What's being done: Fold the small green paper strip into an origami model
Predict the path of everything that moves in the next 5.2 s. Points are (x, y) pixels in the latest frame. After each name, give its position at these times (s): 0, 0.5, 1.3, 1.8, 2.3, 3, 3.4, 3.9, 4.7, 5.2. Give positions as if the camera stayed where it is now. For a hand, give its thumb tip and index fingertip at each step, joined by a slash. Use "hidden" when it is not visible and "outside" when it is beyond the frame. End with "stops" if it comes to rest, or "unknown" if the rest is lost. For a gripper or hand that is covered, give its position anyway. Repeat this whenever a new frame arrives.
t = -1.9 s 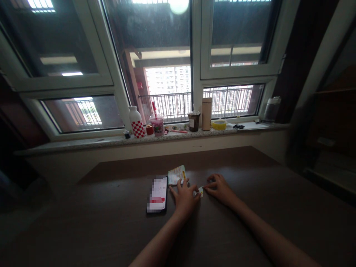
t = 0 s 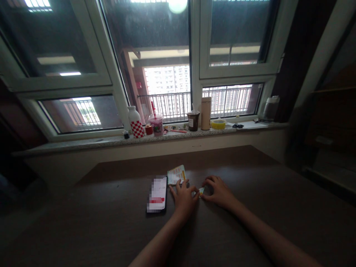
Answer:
right hand: (202, 196)/(203, 187) (202, 194)/(203, 186) (203, 197)/(202, 195) (203, 195)/(200, 196) (201, 197)/(201, 197) (201, 191)/(203, 192) stops

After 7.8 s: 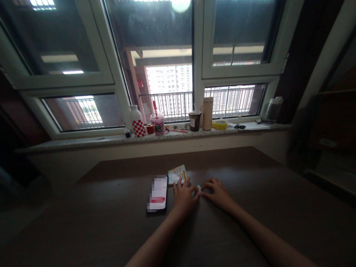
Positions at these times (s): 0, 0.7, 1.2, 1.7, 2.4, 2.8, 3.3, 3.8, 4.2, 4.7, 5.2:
left hand: (200, 193)/(198, 191) (198, 194)/(197, 190) (197, 195)/(197, 190) (199, 194)/(197, 191) (197, 194)/(196, 183) (195, 191)/(194, 184) (196, 193)/(196, 188) (196, 192)/(198, 189) stops

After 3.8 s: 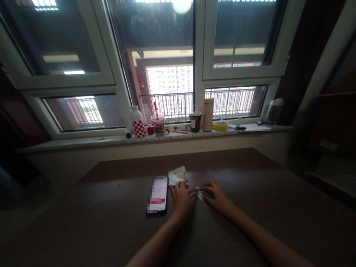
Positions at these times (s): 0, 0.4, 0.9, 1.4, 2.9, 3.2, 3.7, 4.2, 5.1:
right hand: (203, 196)/(198, 189) (203, 196)/(198, 189) (203, 196)/(199, 190) (204, 194)/(204, 192) (205, 197)/(202, 198) (204, 196)/(203, 198) (204, 192)/(204, 194) (204, 195)/(201, 191) (203, 193)/(200, 191)

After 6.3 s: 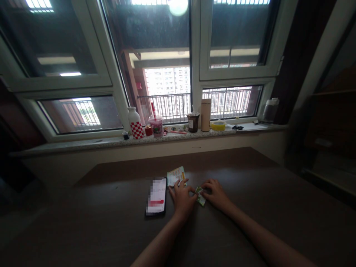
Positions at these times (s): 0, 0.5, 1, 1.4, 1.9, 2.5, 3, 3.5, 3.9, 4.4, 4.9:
left hand: (197, 194)/(196, 194) (196, 194)/(196, 194) (195, 194)/(195, 194) (195, 195)/(196, 194) (196, 195)/(197, 195) (200, 199)/(196, 191) (201, 199)/(197, 191) (201, 199)/(196, 192) (202, 200)/(196, 192) stops

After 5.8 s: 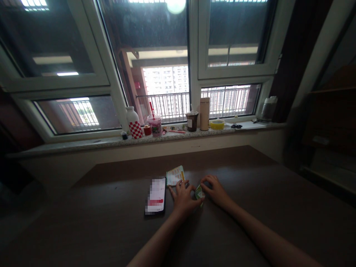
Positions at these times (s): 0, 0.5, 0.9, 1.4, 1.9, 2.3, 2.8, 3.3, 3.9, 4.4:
left hand: (203, 200)/(196, 192) (202, 199)/(196, 192) (202, 199)/(196, 192) (199, 193)/(197, 190) (195, 193)/(197, 191) stops
right hand: (202, 184)/(201, 185) (202, 186)/(202, 188) (203, 190)/(204, 191) (204, 189)/(205, 191) (204, 189)/(204, 191) (202, 191)/(203, 193) (201, 194)/(201, 194) (201, 192)/(201, 193) (198, 194)/(201, 193) (200, 204)/(201, 193)

